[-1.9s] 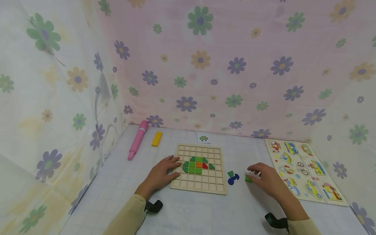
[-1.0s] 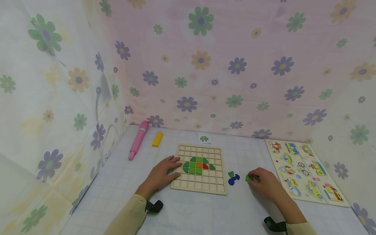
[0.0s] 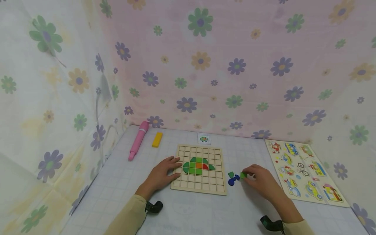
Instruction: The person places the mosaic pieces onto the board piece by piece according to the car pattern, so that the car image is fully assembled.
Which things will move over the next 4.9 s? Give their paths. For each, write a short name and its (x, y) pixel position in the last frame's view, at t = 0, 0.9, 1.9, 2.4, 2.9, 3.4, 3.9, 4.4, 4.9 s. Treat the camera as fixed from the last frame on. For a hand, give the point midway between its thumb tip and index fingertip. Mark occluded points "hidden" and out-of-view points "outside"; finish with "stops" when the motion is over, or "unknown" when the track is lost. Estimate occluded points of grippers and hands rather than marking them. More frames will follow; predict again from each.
light green square tile: (243, 176) (233, 172) (220, 170) (214, 170) (210, 170) (207, 171) stops
right hand: (246, 178) (235, 174) (223, 172) (217, 172) (212, 172) (209, 174) stops

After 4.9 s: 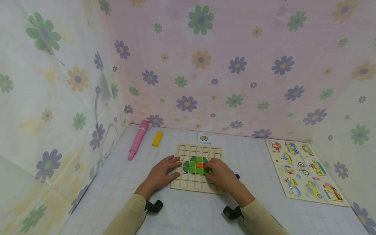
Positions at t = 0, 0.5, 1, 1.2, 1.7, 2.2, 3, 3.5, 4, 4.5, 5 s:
dark green quarter-circle tile: (231, 174) (231, 174) (231, 174) (231, 174) (231, 174) (231, 174) (231, 174) (230, 173) (229, 172) (228, 169) (224, 168)
right hand: (208, 173) (210, 173) (222, 167) (227, 166) (234, 168) (235, 173) (235, 174) (233, 175) (232, 174) (232, 172) (228, 171)

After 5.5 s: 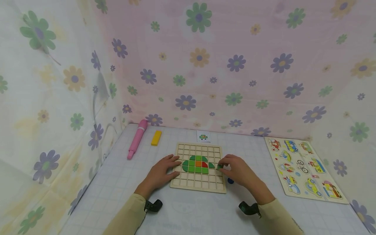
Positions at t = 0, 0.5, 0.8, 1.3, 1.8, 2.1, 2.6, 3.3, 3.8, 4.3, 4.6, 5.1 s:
dark green quarter-circle tile: (219, 167) (215, 168) (213, 169) stops
blue semicircle tile: hidden hidden hidden hidden hidden hidden hidden (237, 174) (236, 173) (234, 172) (231, 170) (224, 171)
right hand: (222, 170) (217, 171) (215, 172) (215, 173) (215, 173) (218, 172) (231, 171) (240, 177) (241, 175) (240, 174) (236, 172) (228, 173)

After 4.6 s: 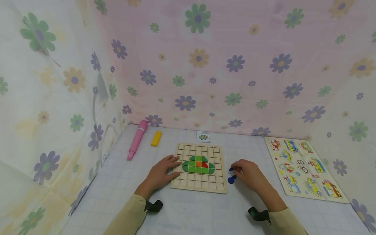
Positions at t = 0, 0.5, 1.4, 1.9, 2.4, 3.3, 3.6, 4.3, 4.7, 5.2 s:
blue semicircle tile: (231, 170) (224, 171) (212, 172) (207, 175) stops
right hand: (236, 172) (228, 173) (216, 175) (210, 178) (208, 179) (210, 177) (218, 173) (235, 172) (239, 177) (238, 179)

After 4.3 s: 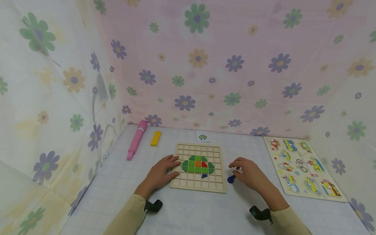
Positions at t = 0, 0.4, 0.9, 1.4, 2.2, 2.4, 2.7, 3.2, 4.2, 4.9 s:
blue semicircle tile: (233, 177) (233, 177) (234, 176) (233, 175) (228, 171) (225, 171) (221, 171) (214, 174) (204, 178) (205, 179)
right hand: (235, 172) (238, 177) (238, 179) (238, 178) (232, 174) (229, 174) (225, 174) (218, 176) (209, 181) (209, 180)

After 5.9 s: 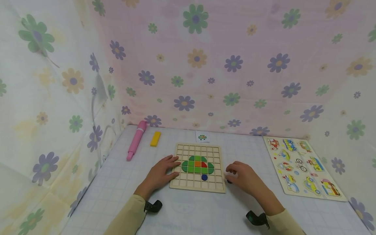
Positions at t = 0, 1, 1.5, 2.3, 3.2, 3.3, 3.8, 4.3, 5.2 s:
blue semicircle tile: hidden (230, 177) (230, 175) (224, 171) (212, 169) (209, 169) (200, 169) (194, 171) (189, 175)
right hand: (229, 176) (235, 180) (234, 178) (228, 174) (215, 172) (213, 172) (203, 172) (197, 173) (192, 177)

